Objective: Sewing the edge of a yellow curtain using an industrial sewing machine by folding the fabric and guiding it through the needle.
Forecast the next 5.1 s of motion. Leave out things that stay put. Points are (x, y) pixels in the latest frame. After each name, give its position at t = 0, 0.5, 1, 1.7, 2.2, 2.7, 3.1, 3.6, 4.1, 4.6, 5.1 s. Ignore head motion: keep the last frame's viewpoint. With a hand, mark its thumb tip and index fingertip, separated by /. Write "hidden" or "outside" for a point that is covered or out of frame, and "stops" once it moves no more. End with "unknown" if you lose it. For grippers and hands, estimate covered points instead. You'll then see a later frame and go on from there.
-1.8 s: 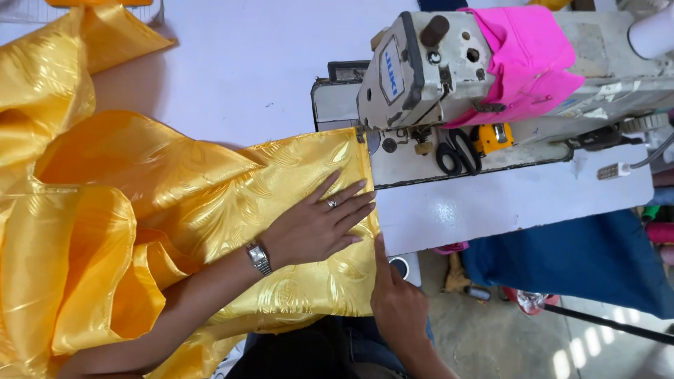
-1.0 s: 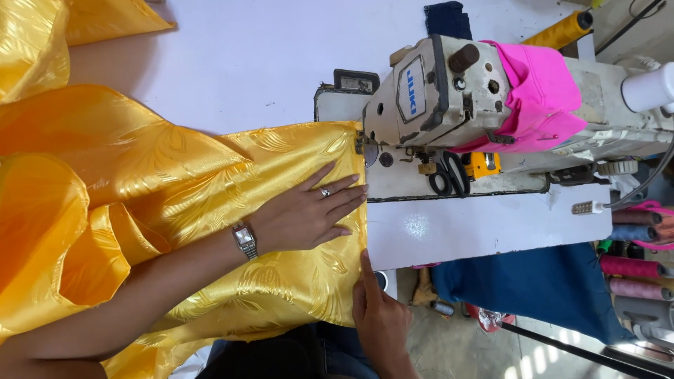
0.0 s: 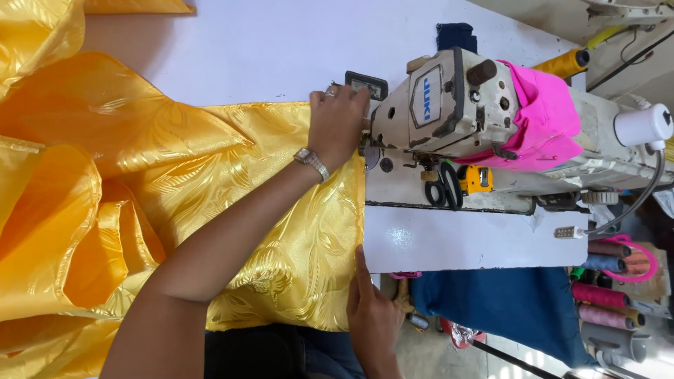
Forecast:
yellow satin curtain: (168, 189) (179, 184) (188, 176) (200, 149) (201, 137) (180, 165) (181, 170) (198, 145) (196, 144) (62, 215) (88, 220)
left hand: (361, 121)/(362, 108) (356, 103)/(367, 88) (358, 84)/(370, 79) (359, 62)/(376, 46) (374, 49)/(383, 7) (371, 88)/(365, 69) (365, 113)/(361, 114) (357, 74)/(359, 77) (370, 73)/(362, 57) (228, 175)/(167, 118) (174, 317)/(87, 278)
right hand: (355, 281)/(360, 251) (355, 279)/(360, 248) (358, 273)/(361, 242) (360, 259)/(364, 230) (360, 244)/(366, 215) (360, 252)/(365, 227) (357, 249)/(362, 224) (360, 218)/(363, 190) (356, 204)/(360, 178) (358, 282)/(371, 265) (247, 316)/(249, 307)

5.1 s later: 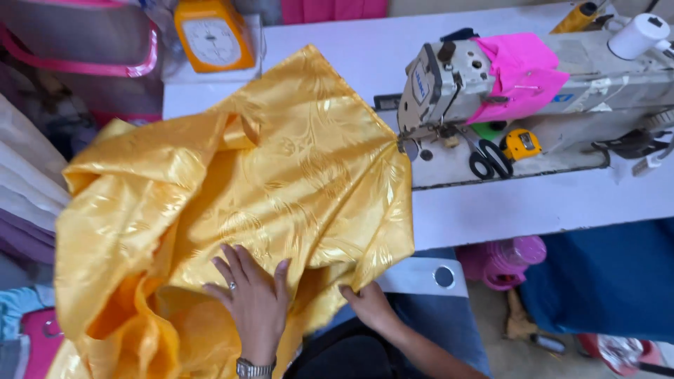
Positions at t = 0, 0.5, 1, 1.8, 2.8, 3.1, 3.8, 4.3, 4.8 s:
yellow satin curtain: (232, 216) (282, 196) (302, 177) (280, 195) (270, 197) (272, 198) (274, 181) (273, 175) (262, 175)
left hand: (286, 261)/(236, 243) (299, 115)/(275, 87) (232, 160)/(228, 124) (395, 126)/(388, 112) (394, 117)/(387, 117) (396, 111)/(384, 109) (390, 81)/(378, 78) (384, 62)/(373, 60) (391, 92)/(383, 83)
right hand: (337, 287)/(339, 284) (499, 314)/(495, 320) (450, 243)/(437, 249) (444, 233)/(440, 224) (418, 256)/(413, 226) (415, 249)/(412, 221) (407, 224)/(405, 197) (402, 210)/(402, 182) (410, 227)/(411, 197)

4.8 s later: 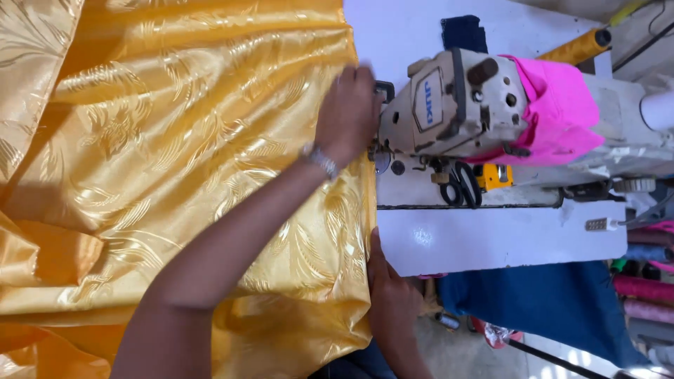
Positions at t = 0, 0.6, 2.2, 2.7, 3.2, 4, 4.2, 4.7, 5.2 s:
yellow satin curtain: (179, 179) (206, 149) (278, 246) (330, 197) (334, 210) (187, 192) (187, 195) (193, 191) (200, 180)
left hand: (379, 93)/(372, 79) (369, 112)/(370, 113) outside unknown

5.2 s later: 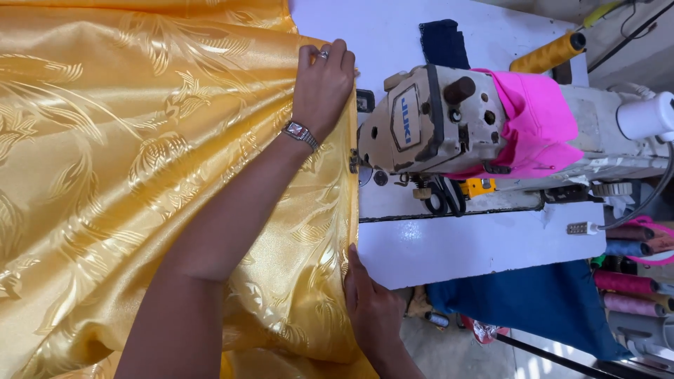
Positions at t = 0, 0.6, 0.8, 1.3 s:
yellow satin curtain: (174, 184) (163, 183) (156, 198) (160, 200)
left hand: (354, 67)/(345, 67) (348, 35)/(345, 30) (362, 79)/(347, 56) (336, 116)/(343, 119)
right hand: (350, 273)/(353, 250) (351, 259)/(354, 235) (356, 272)/(359, 251) (352, 288)/(354, 266)

